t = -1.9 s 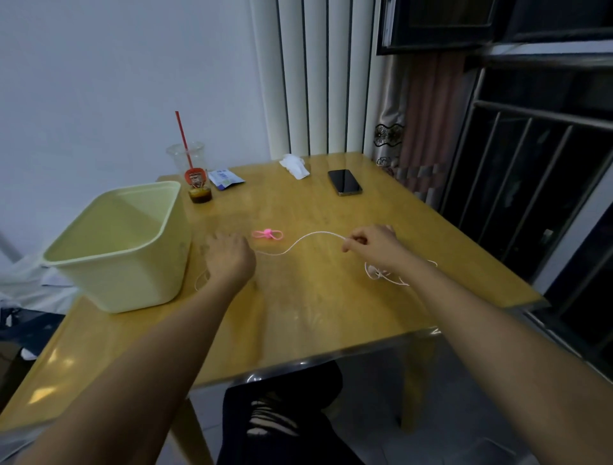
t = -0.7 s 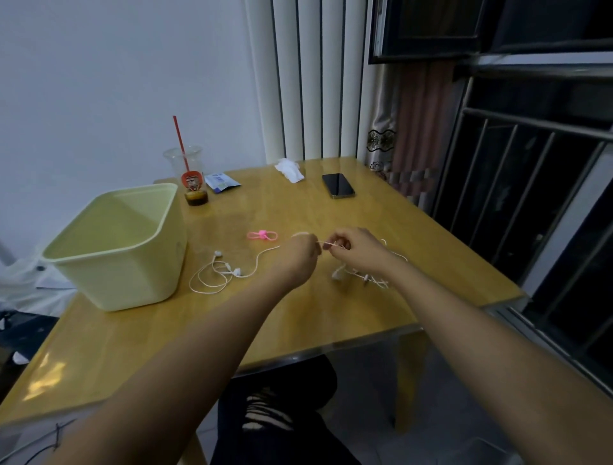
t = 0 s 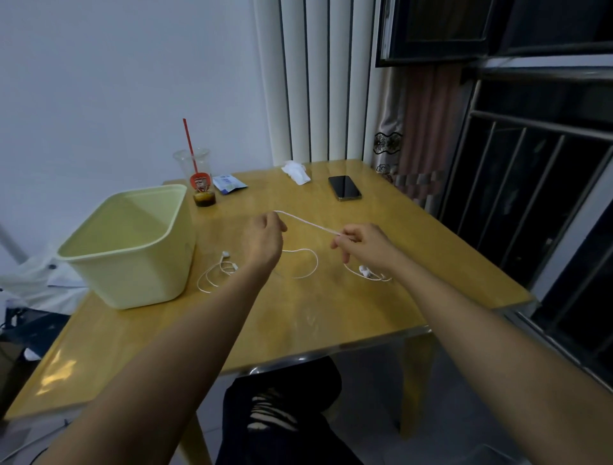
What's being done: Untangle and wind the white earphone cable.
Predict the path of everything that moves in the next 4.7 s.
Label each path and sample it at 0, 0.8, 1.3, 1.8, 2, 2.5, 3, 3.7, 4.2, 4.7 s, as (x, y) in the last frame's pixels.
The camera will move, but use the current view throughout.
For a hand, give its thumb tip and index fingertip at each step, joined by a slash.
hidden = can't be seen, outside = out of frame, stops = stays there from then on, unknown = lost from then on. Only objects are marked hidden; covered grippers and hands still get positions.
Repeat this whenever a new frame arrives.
white wired earphones: (297, 249) (291, 268) (273, 266) (290, 268) (293, 268) (284, 270) (299, 277) (225, 273) (296, 278) (316, 286)
left hand: (269, 217)/(285, 228) (292, 233)/(299, 248) (256, 221)/(245, 206) (295, 231)/(301, 250) (295, 236)/(308, 246) (268, 208)/(281, 202) (297, 237)/(302, 248) (278, 212)/(282, 218) (296, 227)/(298, 242) (293, 248)/(293, 266)
right hand: (337, 239)/(332, 247) (298, 244)/(290, 233) (315, 218)/(310, 230) (322, 215)/(317, 228) (327, 211)/(330, 224) (294, 239)/(295, 260) (313, 225)/(306, 238) (298, 250)/(297, 266) (312, 226)/(311, 240) (314, 231)/(312, 245)

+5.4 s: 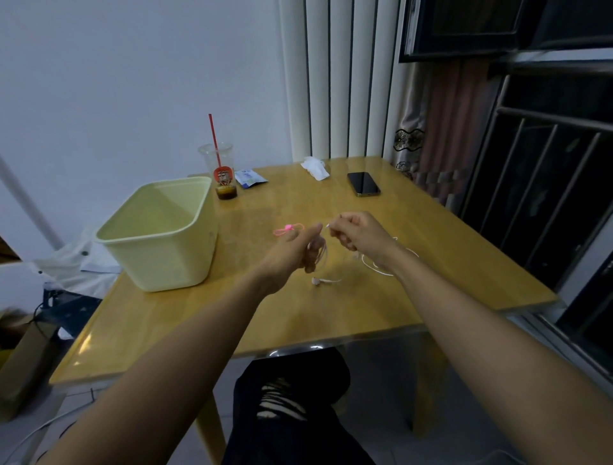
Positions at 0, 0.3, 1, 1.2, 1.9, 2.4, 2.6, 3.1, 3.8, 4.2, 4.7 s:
white wired earphones: (321, 255) (317, 245) (303, 231) (299, 217) (317, 233) (309, 244) (312, 249) (315, 228) (320, 229) (322, 253) (314, 256)
left hand: (320, 224)/(314, 249) (273, 201)/(281, 214) (297, 211)/(296, 229) (268, 205)/(277, 216) (300, 209)/(305, 225) (297, 217)/(301, 228) (304, 222)/(306, 231) (307, 209)/(316, 230) (297, 223)/(316, 232) (309, 224)/(316, 243) (297, 223)/(300, 240)
right hand: (330, 223)/(332, 237) (331, 277)/(333, 291) (301, 236)/(294, 235) (327, 222)/(322, 239) (321, 236)/(319, 250) (318, 248)/(300, 255) (311, 232)/(299, 246) (313, 222)/(303, 228) (326, 209)/(322, 228) (312, 224)/(316, 245) (306, 231)/(307, 248)

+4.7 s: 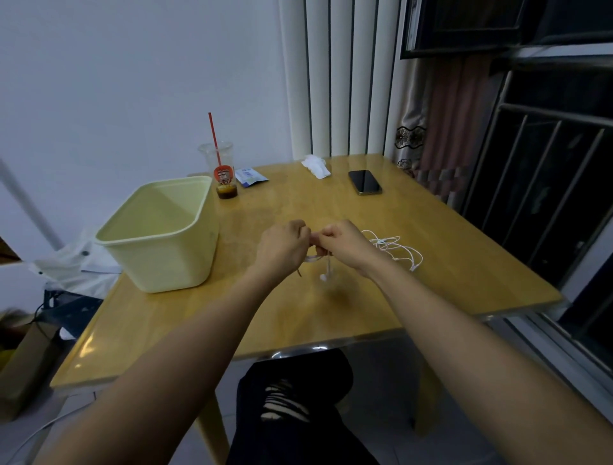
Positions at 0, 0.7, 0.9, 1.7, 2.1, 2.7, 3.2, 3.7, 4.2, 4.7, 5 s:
white wired earphones: (316, 256) (294, 233) (287, 230) (292, 220) (295, 216) (298, 218) (300, 216) (301, 217) (300, 220) (302, 215) (299, 221)
pink magnetic cable tie: hidden hidden (292, 227) (296, 221) (319, 205) (311, 209) (310, 208) (311, 209) (309, 204) (314, 207) (322, 213)
pink magnetic cable tie: (298, 227) (298, 227) (298, 227) (303, 222) (318, 220) (314, 221) (315, 223) (318, 227) (324, 231) (330, 236) (330, 236)
left hand: (299, 223)/(302, 240) (287, 208)/(294, 218) (280, 205)/(289, 214) (256, 208)/(260, 214) (302, 216)/(306, 219) (312, 214)/(314, 222) (311, 214)/(318, 219) (313, 215)/(318, 225) (309, 214)/(312, 228) (305, 202)/(313, 211) (305, 204)/(309, 220)
right hand: (308, 231)/(309, 248) (292, 214)/(289, 215) (289, 213)/(287, 210) (294, 220)/(298, 220) (317, 213)/(313, 211) (311, 220)/(309, 212) (317, 215)/(312, 213) (316, 218)/(313, 216) (315, 221)/(311, 206) (325, 209)/(320, 207) (338, 209)/(337, 211)

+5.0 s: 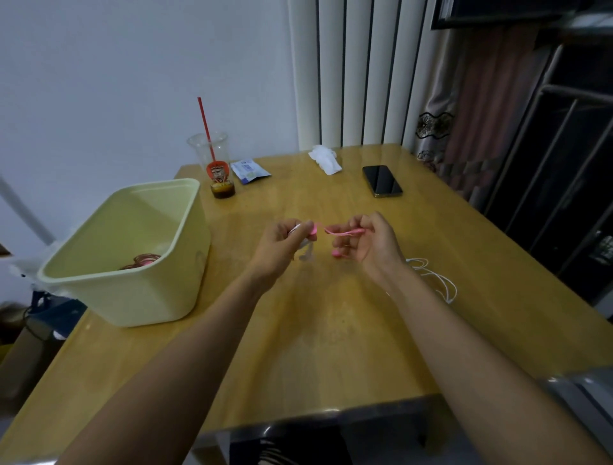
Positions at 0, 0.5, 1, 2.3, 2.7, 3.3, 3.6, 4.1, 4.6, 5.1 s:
white wired earphones: (304, 242) (310, 248) (324, 252) (326, 254) (321, 252) (328, 261) (325, 263) (325, 266) (318, 256) (319, 282)
pink magnetic cable tie: (333, 232) (331, 218) hidden (334, 236) (333, 236) (321, 230) (320, 231) (321, 232) (311, 233) (326, 253)
left hand: (312, 221)/(317, 241) (313, 217)/(320, 249) (324, 222)/(319, 256) (343, 238)/(332, 246) (314, 225)/(315, 238) (323, 223)/(321, 236) (323, 228)/(322, 238) (323, 234)/(328, 241) (311, 234)/(319, 238) (330, 263)/(328, 271)
right hand: (353, 227)/(351, 230) (339, 227)/(338, 230) (331, 238)/(328, 245) (333, 243)/(338, 258) (350, 233)/(336, 239) (326, 244)/(336, 234) (322, 252)/(335, 236) (317, 241)/(335, 225) (327, 245)/(318, 260) (324, 244)/(330, 242)

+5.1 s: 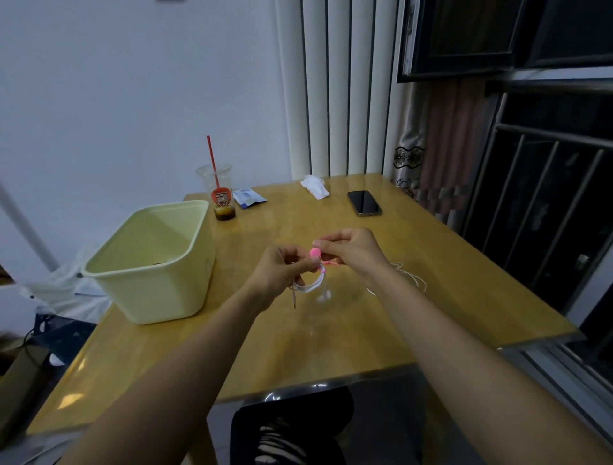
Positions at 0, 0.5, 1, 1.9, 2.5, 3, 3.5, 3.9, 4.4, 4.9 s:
white wired earphones: (310, 280) (312, 283) (306, 275) (225, 265) (172, 258) stops
white wired earphones: (405, 275) (405, 275) (405, 275) (405, 275) (387, 286) (368, 270) (370, 257) (350, 264) (358, 255) (360, 264)
pink magnetic cable tie: (315, 253) (316, 254) (312, 251) (230, 254) (176, 256) stops
left hand: (318, 258)/(317, 266) (319, 259)/(315, 267) (314, 256)/(310, 259) (212, 216)/(220, 215) (335, 261)/(341, 258) (325, 244)/(328, 242) (338, 237)/(346, 243) (341, 231)/(351, 243) (309, 232)/(318, 238) (351, 226)/(351, 222)
right hand: (313, 244)/(318, 243) (318, 247)/(316, 242) (310, 248)/(313, 242) (247, 262)/(235, 266) (381, 271)/(382, 257) (377, 236)/(377, 237) (397, 226)/(388, 231) (387, 230)/(387, 211) (377, 233)/(374, 234) (363, 222)/(362, 221)

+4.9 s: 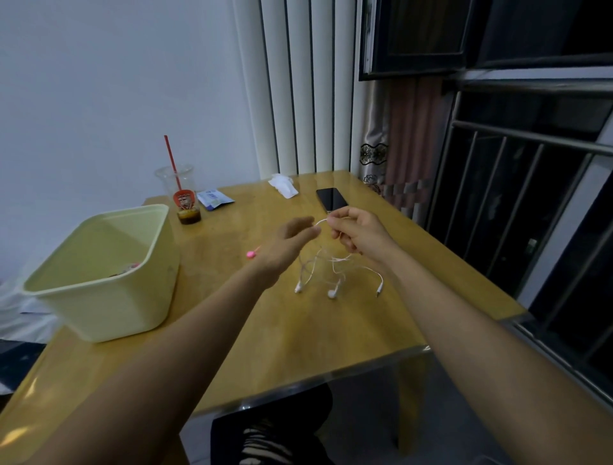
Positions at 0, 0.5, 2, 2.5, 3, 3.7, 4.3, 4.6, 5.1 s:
white wired earphones: (329, 262) (332, 255) (332, 285) (343, 275) (315, 279) (307, 285) (314, 282) (314, 287) (316, 287)
left hand: (318, 226)/(318, 221) (272, 211)/(280, 217) (282, 238)/(275, 254) (276, 241)/(270, 261) (284, 241)/(281, 261) (285, 242)/(289, 256) (277, 248)/(282, 265) (275, 237)/(280, 255) (287, 247)/(282, 227)
right hand: (330, 220)/(328, 220) (352, 220)/(353, 229) (349, 238)/(345, 225) (346, 212)/(340, 222) (313, 224)/(305, 237) (293, 228)/(286, 221) (335, 230)/(334, 212) (298, 225)/(293, 239) (292, 239)/(291, 256)

